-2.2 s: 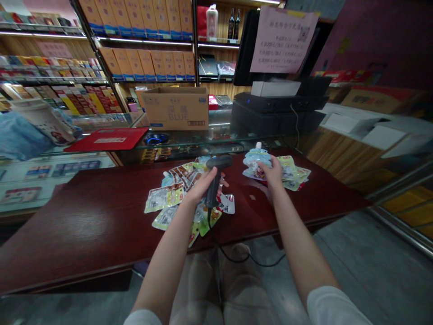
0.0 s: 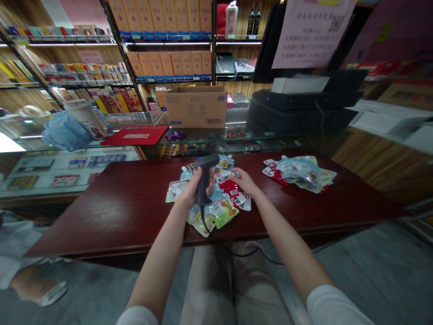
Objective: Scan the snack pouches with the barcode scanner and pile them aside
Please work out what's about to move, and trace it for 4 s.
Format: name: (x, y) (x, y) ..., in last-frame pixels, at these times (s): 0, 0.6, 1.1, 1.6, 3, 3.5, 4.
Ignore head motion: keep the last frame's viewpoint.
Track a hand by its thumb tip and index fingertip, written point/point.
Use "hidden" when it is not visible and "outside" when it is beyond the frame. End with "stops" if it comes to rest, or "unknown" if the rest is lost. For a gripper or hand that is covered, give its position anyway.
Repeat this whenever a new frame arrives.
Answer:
black barcode scanner: (204, 176) (208, 176) (225, 173) (233, 177) stops
red and white snack packet: (229, 184) (243, 176) (261, 163) (270, 159) (305, 163) hidden hidden
left hand: (202, 163)/(214, 172) (206, 167)/(217, 175) (228, 163)/(235, 173) (239, 165)/(240, 179) (235, 165)/(243, 176) stops
right hand: (228, 177)/(229, 173) (244, 167)/(245, 168) (265, 159)/(265, 157) (275, 156)/(275, 154) (304, 161)/(309, 160) unknown

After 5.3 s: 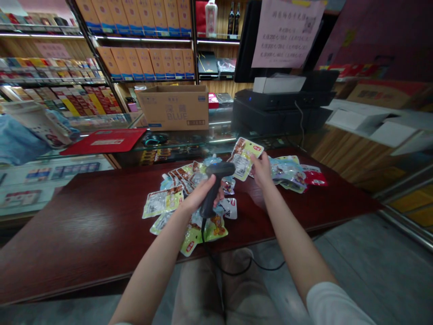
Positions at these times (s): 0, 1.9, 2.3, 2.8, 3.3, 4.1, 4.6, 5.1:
yellow-green snack packet: (244, 158) hidden (306, 199) (313, 198) stops
light blue spouted pouch: hidden hidden hidden (229, 185) (228, 182) (240, 161) (243, 162) (286, 158)

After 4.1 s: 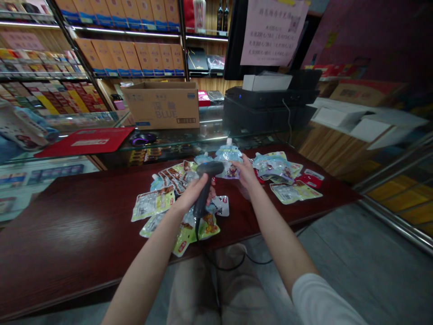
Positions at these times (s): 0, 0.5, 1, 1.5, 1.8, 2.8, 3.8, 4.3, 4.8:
black barcode scanner: (204, 184) (206, 185) (204, 184) (205, 185) (204, 184) (194, 178) (196, 179) stops
light blue spouted pouch: (229, 159) (230, 160) (273, 154) (276, 164) (277, 165) (297, 173) stops
blue and green spouted pouch: (203, 159) (203, 159) (203, 159) (203, 159) (203, 159) hidden (215, 153) (221, 148) (226, 147)
left hand: (208, 172)/(214, 186) (208, 174)/(217, 186) (207, 173)/(219, 184) (208, 173)/(216, 186) (208, 173)/(217, 185) (192, 165)/(203, 173) (195, 167)/(206, 175) (196, 167)/(205, 178) (196, 167)/(206, 174)
right hand: (232, 162)/(235, 155) (233, 162)/(237, 155) (277, 153)/(285, 143) (286, 160)/(283, 162) (287, 156)/(286, 159) unknown

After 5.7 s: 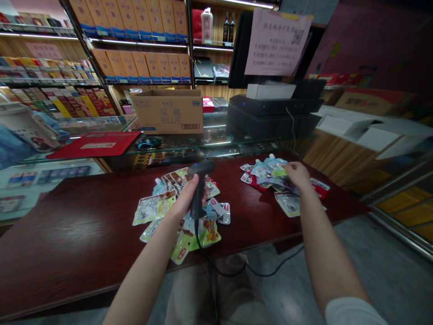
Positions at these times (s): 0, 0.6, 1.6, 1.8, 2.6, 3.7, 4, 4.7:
black barcode scanner: (198, 185) (192, 183) (195, 184) (200, 187) (204, 191) (191, 182) (183, 180) hidden
yellow-green snack packet: (212, 187) (212, 187) (219, 172) (226, 157) hidden (280, 164) stops
left hand: (198, 173)/(209, 181) (190, 170)/(204, 177) (193, 172)/(205, 181) (200, 175)/(212, 185) (205, 178)/(215, 191) (189, 169)/(202, 177) (179, 166)/(191, 176) unknown
right hand: (285, 165)/(286, 165) (231, 171)/(230, 169) (221, 169)/(225, 170) (230, 159)/(230, 159) unknown

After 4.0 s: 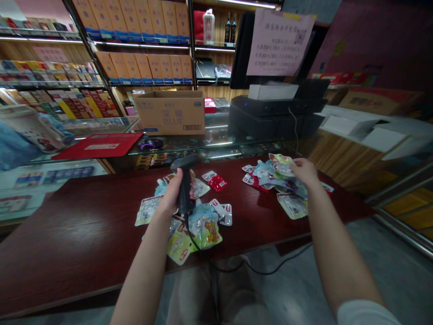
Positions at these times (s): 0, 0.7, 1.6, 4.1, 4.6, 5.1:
black barcode scanner: (185, 181) hidden (194, 198) (196, 202) (194, 200) (191, 198)
red and white snack packet: (214, 181) (213, 180) (233, 167) hidden hidden hidden
right hand: (291, 165)/(292, 161) (213, 182)/(219, 175) (231, 168)/(236, 161) unknown

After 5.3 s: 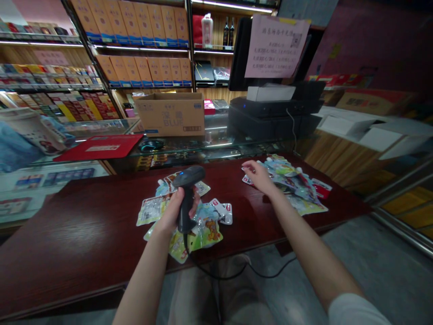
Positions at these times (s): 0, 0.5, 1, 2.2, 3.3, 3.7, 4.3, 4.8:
yellow-green snack packet: (202, 188) (199, 187) (208, 185) (219, 159) (257, 165) stops
red and white snack packet: (218, 207) (218, 207) (218, 207) (218, 207) (218, 207) (218, 207) (216, 208) (220, 192)
left hand: (182, 188)/(195, 192) (180, 184)/(195, 188) (182, 183)/(195, 188) (192, 188)/(205, 193) (191, 189)/(208, 192) (190, 189)/(205, 190) (185, 187)/(201, 190) (186, 186)/(201, 188)
right hand: (244, 169)/(242, 166) (203, 189)/(207, 184) (216, 185)/(214, 179) (225, 165)/(223, 160) (260, 166)/(258, 161) (251, 166)/(252, 163) (217, 207)/(219, 206) (226, 179)/(227, 180)

